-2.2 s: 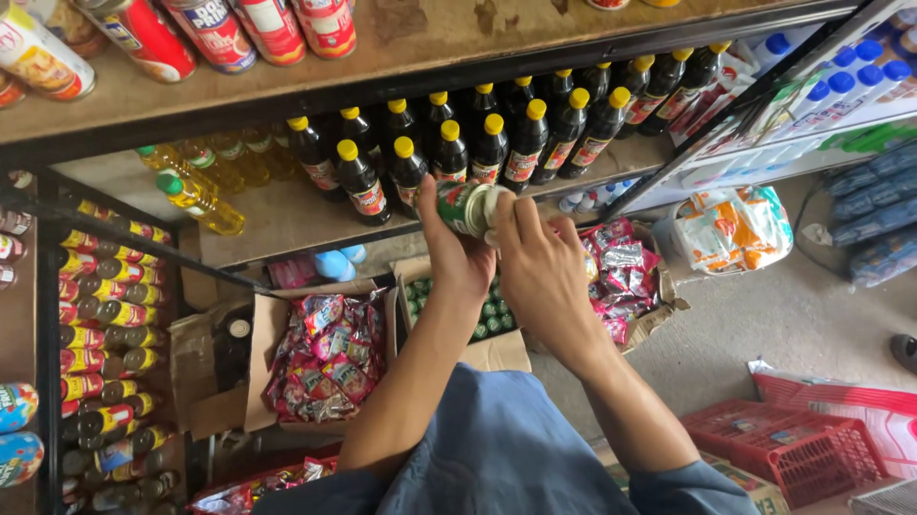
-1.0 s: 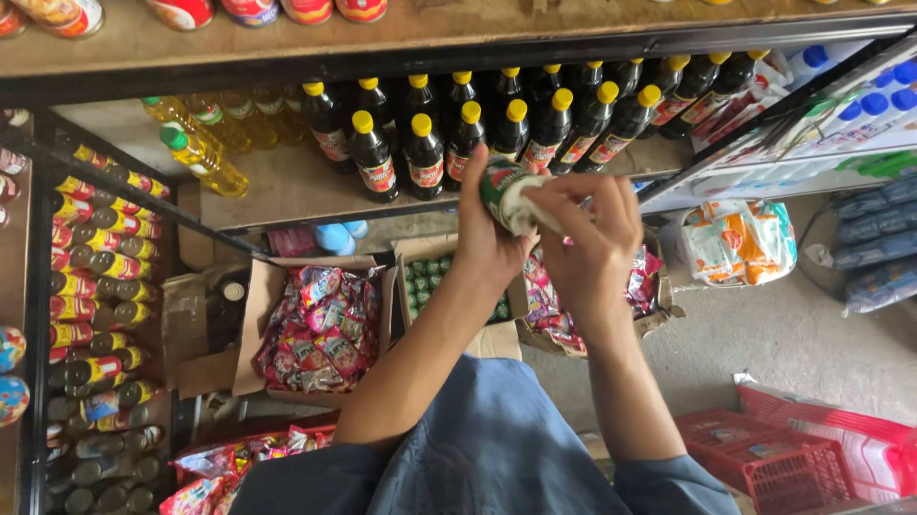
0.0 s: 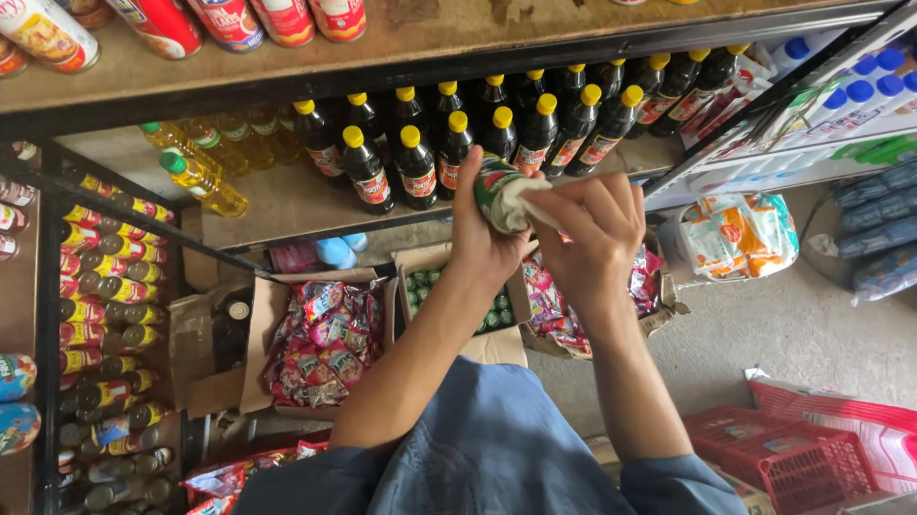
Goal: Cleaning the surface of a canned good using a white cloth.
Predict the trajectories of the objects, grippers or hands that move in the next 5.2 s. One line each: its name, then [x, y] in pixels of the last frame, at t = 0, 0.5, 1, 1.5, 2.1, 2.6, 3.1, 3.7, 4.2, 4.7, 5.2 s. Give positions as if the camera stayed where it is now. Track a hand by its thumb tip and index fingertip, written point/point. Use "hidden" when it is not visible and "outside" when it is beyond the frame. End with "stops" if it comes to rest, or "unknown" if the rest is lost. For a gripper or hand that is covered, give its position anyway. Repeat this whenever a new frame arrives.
green sardine can: [502, 193] [505, 184] [486, 154] outside outside outside outside outside hidden hidden hidden
small white cloth: [527, 202] [504, 214] [507, 218] [551, 73] [511, 33] [512, 27] [510, 36] outside [531, 81] [527, 235] [507, 306]
left hand: [480, 149]/[516, 170] [486, 151]/[523, 175] [481, 112]/[504, 132] [516, 8]/outside outside outside outside outside [521, 123]/[513, 79] [512, 242]/[517, 224] [457, 293]/[459, 284]
right hand: [528, 192]/[525, 196] [514, 205]/[505, 206] [508, 210]/[505, 204] [552, 67]/[559, 47] [526, 38]/[520, 27] [523, 26]/[524, 21] [520, 40]/[521, 33] outside [530, 77]/[538, 68] [517, 242]/[527, 231] [505, 309]/[510, 305]

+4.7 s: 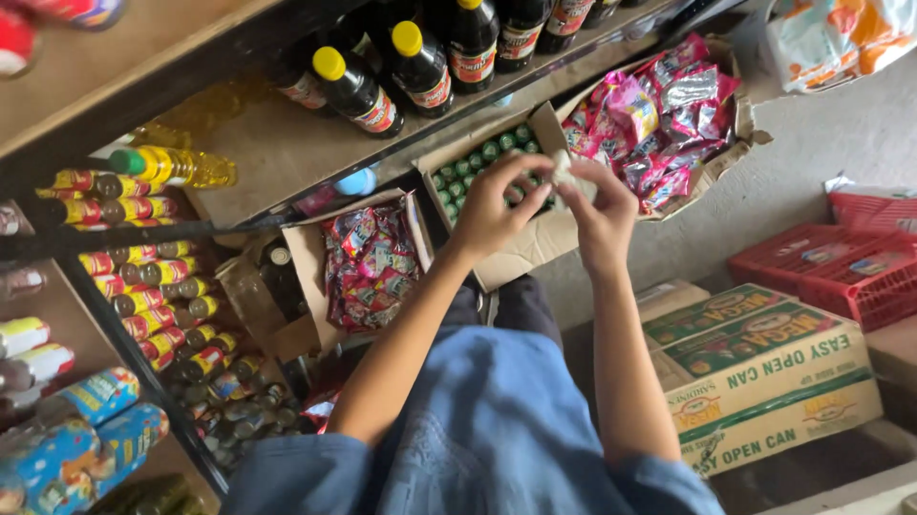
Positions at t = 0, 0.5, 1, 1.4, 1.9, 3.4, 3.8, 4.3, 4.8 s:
green sardine can: hidden hidden hidden [479, 197] [530, 171] [429, 177] [467, 150] [475, 141] [449, 114]
small white cloth: [569, 173] [548, 229] [527, 230] [524, 229] [564, 186] [413, 138] [464, 116] [476, 114] [460, 146]
left hand: [550, 187]/[554, 163] [490, 214]/[490, 202] [481, 217]/[487, 198] [475, 203]/[481, 188] [538, 181]/[522, 144] [396, 154]/[435, 135] [449, 128]/[462, 103] [449, 113]/[467, 79] [408, 111]/[440, 102]
right hand: [556, 184]/[568, 166] [546, 233]/[551, 226] [529, 235]/[532, 230] [524, 235]/[530, 226] [569, 194]/[563, 183] [413, 258]/[405, 151] [466, 220]/[456, 122] [475, 228]/[465, 133] [471, 255]/[448, 168]

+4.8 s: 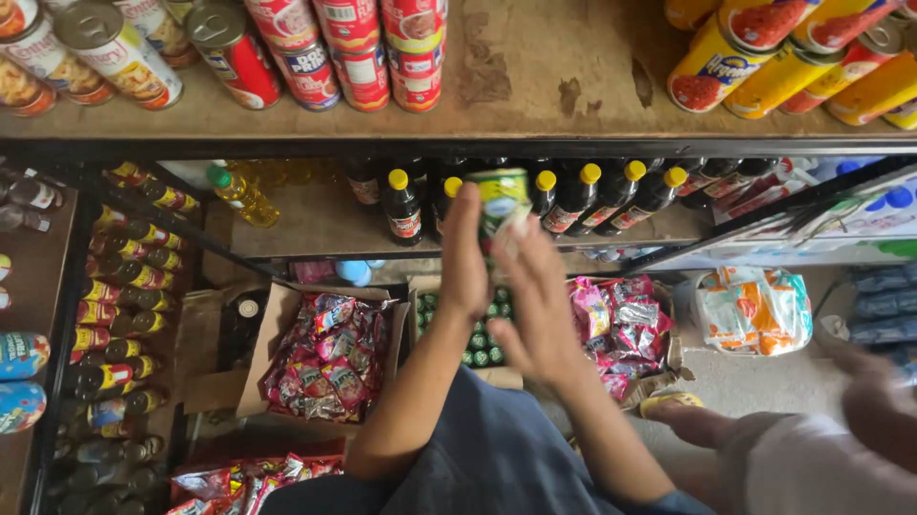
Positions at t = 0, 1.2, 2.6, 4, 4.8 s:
green sardine can: [502, 207] [511, 231] [508, 201] [512, 202] [516, 194]
small white cloth: [513, 229] [533, 198] [518, 238] stops
left hand: [468, 193]/[496, 196] [504, 211]/[511, 240] [504, 186]/[517, 174] [490, 192]/[501, 193] [512, 178]/[524, 166]
right hand: [491, 331]/[493, 246] [497, 303]/[511, 214] [489, 335]/[497, 251] [508, 308]/[510, 240] [499, 316]/[503, 241]

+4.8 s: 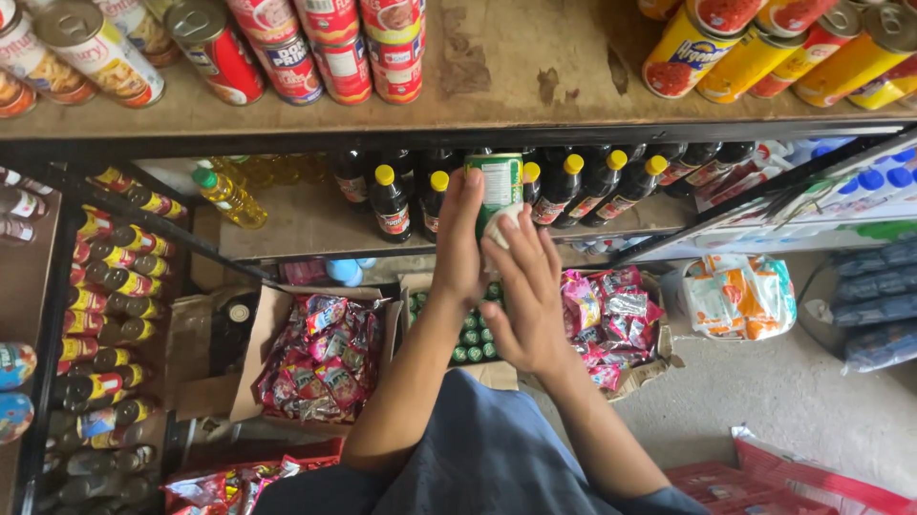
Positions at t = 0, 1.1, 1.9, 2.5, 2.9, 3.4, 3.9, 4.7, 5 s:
green sardine can: [496, 193] [502, 223] [507, 217] [494, 218] [503, 233] [491, 209] [497, 195] [502, 216] [505, 232]
small white cloth: [500, 229] [522, 180] [520, 198] [506, 195] [524, 183] [502, 213] [507, 229] [515, 199] [527, 179]
left hand: [491, 177]/[502, 166] [504, 186]/[508, 176] [487, 201]/[511, 195] [494, 192]/[504, 176] [503, 201]/[514, 186] [497, 179]/[496, 169] [485, 181]/[493, 173] [486, 198]/[517, 192] [497, 202]/[519, 198]
right hand: [485, 313]/[485, 239] [497, 266]/[502, 195] [497, 282]/[500, 209] [485, 279]/[487, 208] [494, 272]/[502, 197] [487, 290]/[487, 224] [489, 309]/[488, 241] [495, 283]/[496, 212] [502, 263]/[504, 193]

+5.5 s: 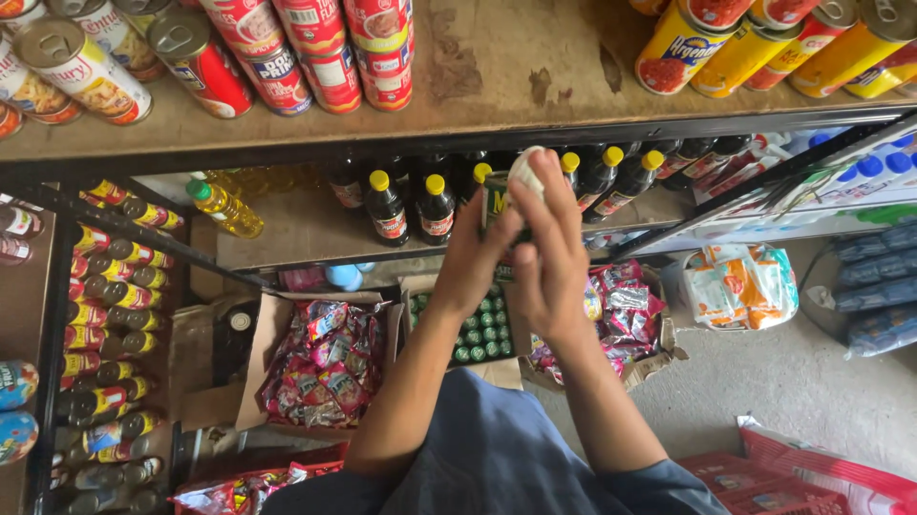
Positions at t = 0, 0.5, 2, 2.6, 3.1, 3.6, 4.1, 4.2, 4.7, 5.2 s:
green sardine can: [500, 215] [500, 215] [516, 223] [517, 226] [518, 223] [519, 228] [509, 219] [509, 218] [496, 217] [454, 222]
small white cloth: [526, 169] [531, 214] [542, 247] [548, 226] [526, 244] [554, 227] [537, 217] [548, 214] [519, 233] [476, 247]
left hand: [525, 210]/[526, 172] [521, 229]/[516, 176] [537, 228]/[532, 185] [540, 228]/[536, 190] [536, 225]/[529, 192] [532, 230]/[538, 192] [519, 223]/[526, 185] [518, 220]/[521, 183] [504, 223]/[508, 182] [468, 231]/[458, 184]
right hand: [524, 254]/[512, 182] [537, 227]/[524, 218] [549, 246]/[535, 240] [553, 229]/[538, 224] [521, 263]/[498, 264] [536, 208]/[534, 206] [525, 202]/[523, 202] [521, 195]/[527, 189] [502, 227]/[503, 227] [461, 241]/[457, 236]

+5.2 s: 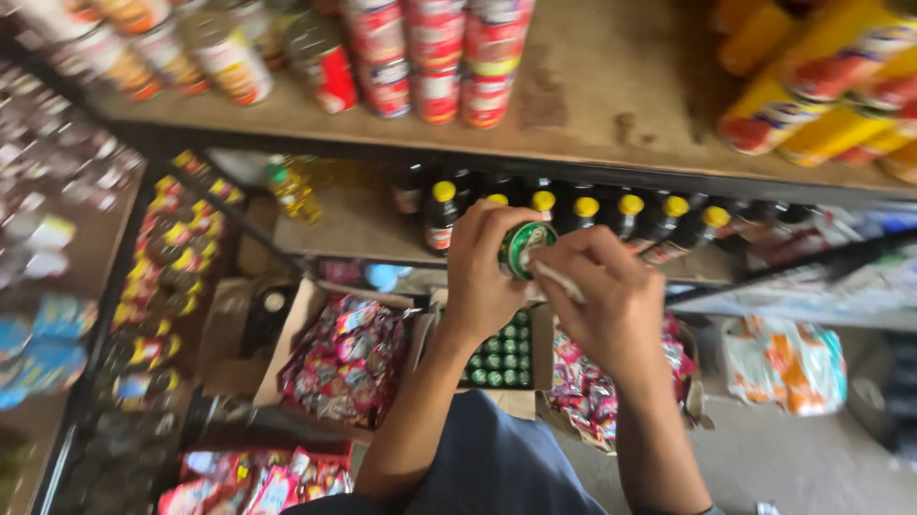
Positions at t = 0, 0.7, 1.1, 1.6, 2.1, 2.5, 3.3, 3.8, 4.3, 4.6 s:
green sardine can: [527, 250] [392, 268] [426, 258] [516, 256] [532, 260] [530, 265] [558, 262] [561, 240] [570, 254] [571, 250]
small white cloth: [550, 278] [420, 273] [457, 276] [556, 260] [567, 274] [553, 276] [598, 270] [575, 281] [594, 284] [591, 275]
left hand: [536, 261]/[541, 216] [412, 275]/[389, 232] [439, 258]/[428, 219] [527, 249]/[531, 221] [545, 257]/[551, 226] [544, 269]/[555, 231] [571, 281]/[561, 228] [546, 205]/[579, 218] [550, 213]/[588, 233] [555, 208]/[590, 228]
right hand: [535, 270]/[534, 264] [409, 258]/[393, 263] [449, 264]/[440, 269] [539, 242]/[534, 243] [551, 259]/[543, 256] [547, 261]/[543, 266] [589, 253]/[591, 258] [585, 275]/[573, 277] [601, 280]/[588, 270] [594, 283]/[582, 280]

